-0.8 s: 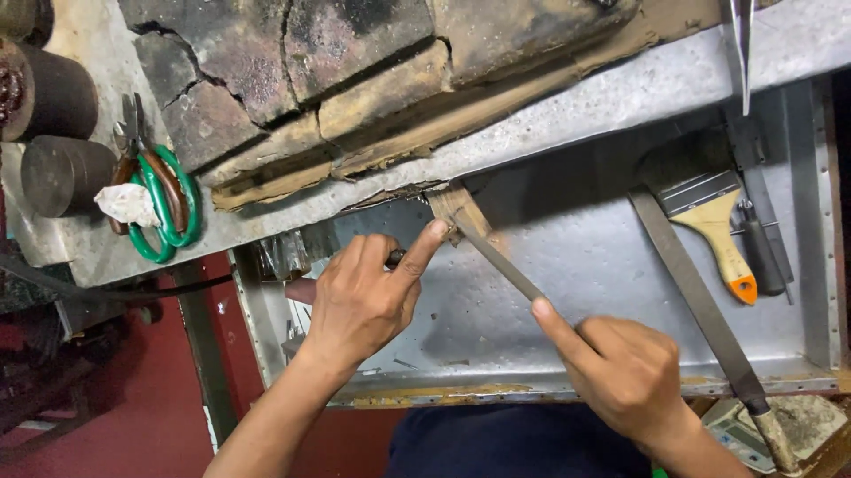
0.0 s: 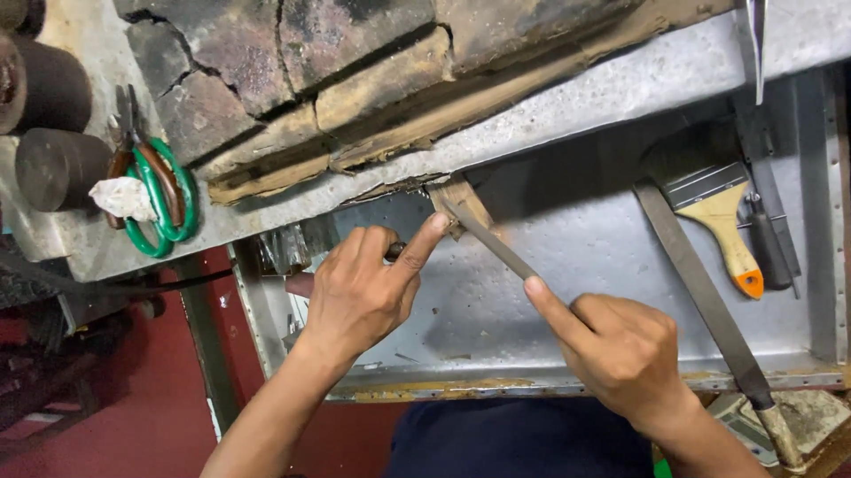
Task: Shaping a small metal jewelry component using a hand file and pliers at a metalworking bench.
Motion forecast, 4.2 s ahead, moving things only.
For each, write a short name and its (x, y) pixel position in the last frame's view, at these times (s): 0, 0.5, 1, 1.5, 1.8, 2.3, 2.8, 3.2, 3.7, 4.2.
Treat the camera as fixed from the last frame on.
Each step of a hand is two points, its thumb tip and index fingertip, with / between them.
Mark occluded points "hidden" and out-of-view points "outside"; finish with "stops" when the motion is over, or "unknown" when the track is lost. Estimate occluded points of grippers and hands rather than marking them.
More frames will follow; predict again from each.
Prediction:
slim hand file with dark handle: (509, 259) (515, 267) (511, 264) (508, 257) (519, 274) (549, 280) (523, 331) (543, 315) (535, 275) (500, 286)
red-handled pliers: (394, 251) (394, 251) (394, 251) (394, 250) (394, 251) (440, 310) (478, 396) (473, 387) (456, 330) (405, 269)
small metal jewelry piece: (451, 222) (451, 222) (451, 224) (450, 223) (450, 222) (481, 250) (543, 358) (534, 339) (491, 283) (446, 236)
left hand: (398, 251)/(433, 227) (397, 252)/(435, 226) (396, 251)/(436, 227) (397, 252)/(436, 226) (396, 252)/(436, 226) (460, 331)/(462, 256) (458, 426)/(520, 336) (443, 425)/(517, 338) (452, 361)/(466, 289) (410, 270)/(434, 254)
right hand: (566, 291)/(532, 282) (568, 302)/(537, 292) (569, 296)/(535, 289) (566, 292)/(530, 282) (571, 308)/(543, 299) (547, 328)/(576, 283) (538, 380)/(538, 343) (544, 356)/(544, 326) (552, 323)/(565, 284) (551, 326)/(530, 311)

